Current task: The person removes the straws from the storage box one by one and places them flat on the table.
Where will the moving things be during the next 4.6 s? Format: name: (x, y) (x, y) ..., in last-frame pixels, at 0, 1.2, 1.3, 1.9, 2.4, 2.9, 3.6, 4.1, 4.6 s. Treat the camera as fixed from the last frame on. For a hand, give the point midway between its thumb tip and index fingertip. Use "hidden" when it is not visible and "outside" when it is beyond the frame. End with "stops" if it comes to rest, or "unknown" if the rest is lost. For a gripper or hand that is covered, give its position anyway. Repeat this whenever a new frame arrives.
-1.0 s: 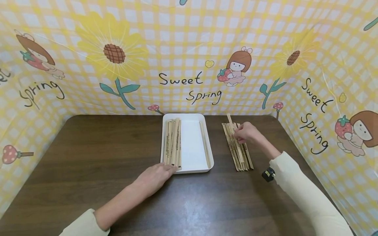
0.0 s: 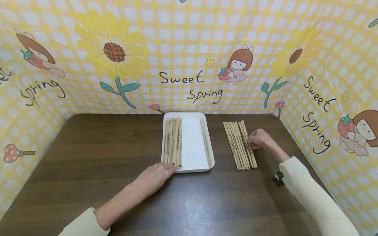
paper-wrapped straw: (206, 142) (206, 142) (206, 142) (206, 142) (206, 142) (205, 145) (196, 145) (193, 145) (195, 142)
right hand: (241, 140) (240, 137) (238, 135) (207, 130) (192, 133) (191, 135) (189, 137) (187, 141) (189, 136)

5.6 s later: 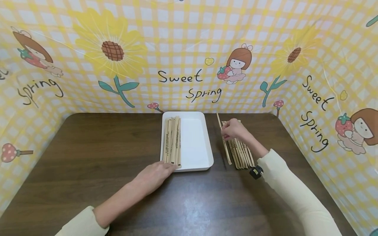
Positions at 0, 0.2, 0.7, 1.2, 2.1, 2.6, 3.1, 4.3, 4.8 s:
paper-wrapped straw: (224, 139) (227, 140) (231, 142) (233, 145) hidden hidden hidden hidden hidden
left hand: (166, 168) (166, 168) (166, 167) (166, 168) (165, 167) (166, 168) (166, 168) (171, 156) (170, 139)
right hand: (215, 132) (219, 133) (223, 137) (224, 139) (214, 138) (198, 147) (195, 164) (197, 167) unknown

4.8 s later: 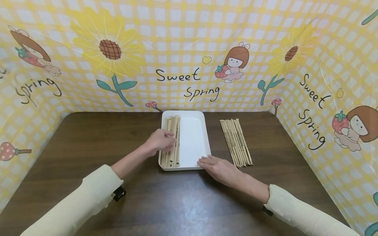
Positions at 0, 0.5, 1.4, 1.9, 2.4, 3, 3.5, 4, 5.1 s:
paper-wrapped straw: hidden (175, 141) (177, 140) (177, 139) (175, 138) (154, 135) (142, 142) (137, 145) (138, 142)
left hand: (169, 137) (166, 137) (169, 138) (168, 137) (165, 135) (148, 132) (137, 138) (133, 142) (145, 132)

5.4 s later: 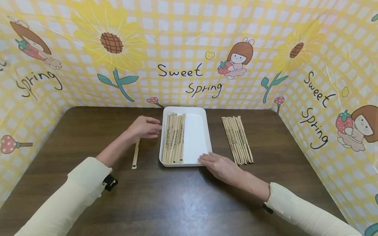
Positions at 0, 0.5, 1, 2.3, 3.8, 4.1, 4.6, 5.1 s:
paper-wrapped straw: hidden hidden hidden (184, 137) (166, 130) (156, 132) (142, 136) (136, 139)
left hand: (155, 125) (169, 127) (175, 132) (173, 135) (158, 126) (148, 128) (136, 133) (130, 137)

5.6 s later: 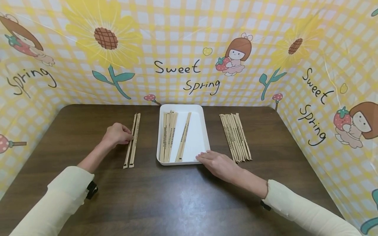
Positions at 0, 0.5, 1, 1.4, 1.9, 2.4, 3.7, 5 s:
paper-wrapped straw: (183, 137) (183, 137) (183, 137) (183, 137) (183, 137) (183, 137) (183, 136) (143, 133)
left hand: (128, 136) (131, 133) (150, 124) (162, 125) (174, 128) (177, 131) (177, 133) (139, 128)

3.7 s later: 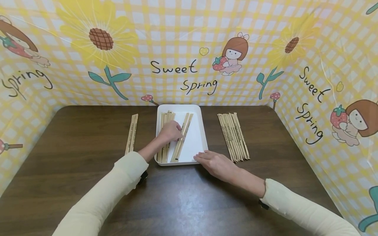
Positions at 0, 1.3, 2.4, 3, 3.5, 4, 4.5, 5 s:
paper-wrapped straw: (180, 136) (140, 134) (124, 142) stops
left hand: (174, 133) (136, 129) (122, 136) (128, 127) (152, 124) (170, 128) (177, 133) (178, 136)

